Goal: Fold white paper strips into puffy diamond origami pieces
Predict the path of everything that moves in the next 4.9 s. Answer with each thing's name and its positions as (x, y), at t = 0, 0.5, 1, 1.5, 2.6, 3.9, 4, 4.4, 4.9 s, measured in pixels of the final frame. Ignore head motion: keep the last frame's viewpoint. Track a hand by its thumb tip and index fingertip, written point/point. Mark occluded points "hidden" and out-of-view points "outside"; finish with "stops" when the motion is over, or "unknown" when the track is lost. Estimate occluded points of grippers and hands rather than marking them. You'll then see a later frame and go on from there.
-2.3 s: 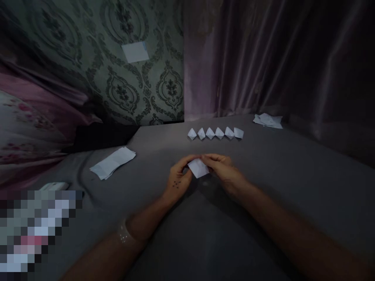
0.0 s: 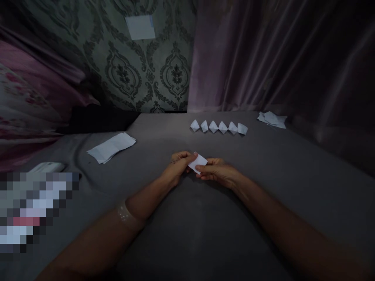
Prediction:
folded white origami paper: (198, 163) (198, 164) (200, 164) (199, 169) (198, 169) (200, 173) stops
left hand: (200, 153)/(195, 162) (202, 153)/(198, 163) (200, 160)/(197, 166) (197, 165)/(194, 165) (190, 171)/(196, 173) (196, 168)/(193, 173) (196, 167)/(193, 171) (195, 166)/(192, 171) (197, 169)/(195, 176)
right hand: (195, 168)/(195, 167) (196, 164)/(198, 166) (199, 160)/(200, 167) (203, 167)/(200, 164) (208, 177)/(197, 175) (208, 169)/(205, 173) (208, 168)/(206, 172) (208, 168)/(209, 173) (207, 171)/(207, 175)

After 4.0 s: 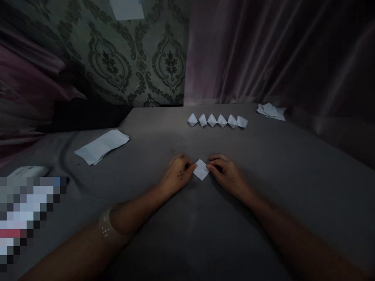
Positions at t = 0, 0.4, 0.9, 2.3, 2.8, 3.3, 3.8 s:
left hand: (196, 165)/(193, 169) (195, 164)/(191, 169) (198, 167)/(195, 174) (197, 163)/(192, 170) (197, 163)/(192, 169) (195, 164)/(193, 167) (199, 173)/(204, 172)

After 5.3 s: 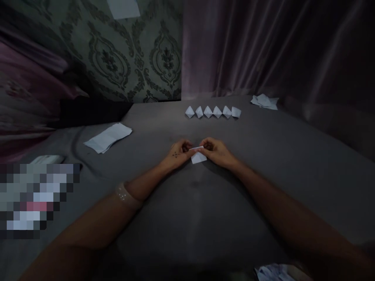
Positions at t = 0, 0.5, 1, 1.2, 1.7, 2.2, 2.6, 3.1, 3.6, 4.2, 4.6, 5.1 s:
folded white origami paper: (198, 155) (197, 140) (200, 143) (201, 142) (202, 145) (202, 143) (200, 146) (197, 150) stops
left hand: (196, 148)/(193, 145) (197, 141)/(194, 146) (196, 138)/(193, 148) (194, 138)/(193, 147) (199, 147)/(197, 145) (198, 143)/(195, 144) (196, 148)/(196, 149) (193, 156)/(192, 158) (196, 149)/(195, 155) (195, 148)/(191, 154) stops
right hand: (198, 149)/(200, 148) (200, 147)/(203, 143) (199, 148)/(203, 150) (199, 148)/(203, 149) (200, 147)/(202, 148) (199, 147)/(201, 147) (204, 147)/(201, 148) (204, 155)/(199, 155) (204, 149)/(203, 154) (203, 148)/(207, 153) stops

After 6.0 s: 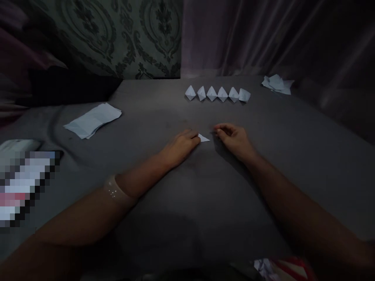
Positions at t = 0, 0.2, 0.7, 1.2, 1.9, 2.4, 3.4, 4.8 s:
folded white origami paper: (203, 138) (199, 137) (195, 139) (194, 139) (195, 145) (203, 121) (199, 123) (207, 132)
left hand: (198, 144)/(200, 146) (196, 147)/(200, 146) (185, 150)/(189, 149) (178, 144)/(188, 142) (202, 143)/(199, 142) (207, 125)/(201, 125) (199, 125)/(197, 128) (206, 127)/(207, 131)
right hand: (215, 130)/(211, 130) (206, 144)/(194, 140) (200, 145)/(196, 146) (197, 137)/(195, 137) (200, 137)/(198, 137) (206, 124)/(200, 124) (206, 129)/(198, 122) (209, 133)/(203, 137)

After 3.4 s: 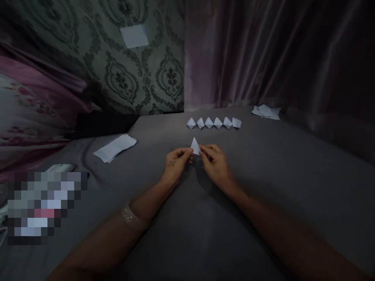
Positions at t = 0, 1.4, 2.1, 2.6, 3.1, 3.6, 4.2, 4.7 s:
folded white origami paper: (195, 148) (201, 155) (200, 154) (198, 151) (196, 155) (195, 158) (193, 155) (191, 156)
left hand: (195, 149)/(194, 152) (199, 151)/(201, 154) (199, 155)/(197, 160) (199, 153)/(196, 152) (198, 152)/(198, 150) (196, 149)/(194, 154) (191, 144)/(191, 156) (194, 149)/(190, 154)
right hand: (201, 152)/(194, 147) (202, 155)/(198, 159) (204, 154)/(204, 160) (198, 152)/(203, 153) (195, 154)/(202, 148) (194, 152)/(196, 160) (190, 156)/(193, 164) (192, 156)/(198, 169)

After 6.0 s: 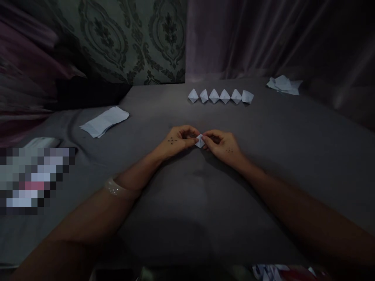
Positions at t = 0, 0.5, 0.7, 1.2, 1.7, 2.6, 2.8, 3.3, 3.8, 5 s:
folded white origami paper: (200, 141) (200, 141) (202, 140) (202, 139) (202, 139) (203, 142) (202, 142) (203, 138) (204, 137) (204, 133)
left hand: (202, 139)/(200, 137) (205, 142)/(202, 139) (206, 143)/(202, 140) (205, 143)/(201, 140) (204, 143)/(201, 140) (198, 144)/(196, 144) (195, 142)/(194, 143) (197, 142)/(197, 144) (202, 138)/(196, 138) (202, 126)/(198, 126)
right hand: (200, 137)/(199, 139) (201, 139)/(200, 140) (200, 139)/(200, 140) (201, 139)/(202, 140) (202, 139)/(201, 141) (212, 141)/(203, 138) (213, 147)/(204, 144) (210, 147)/(206, 143) (209, 140)/(210, 142) (204, 137)/(204, 139)

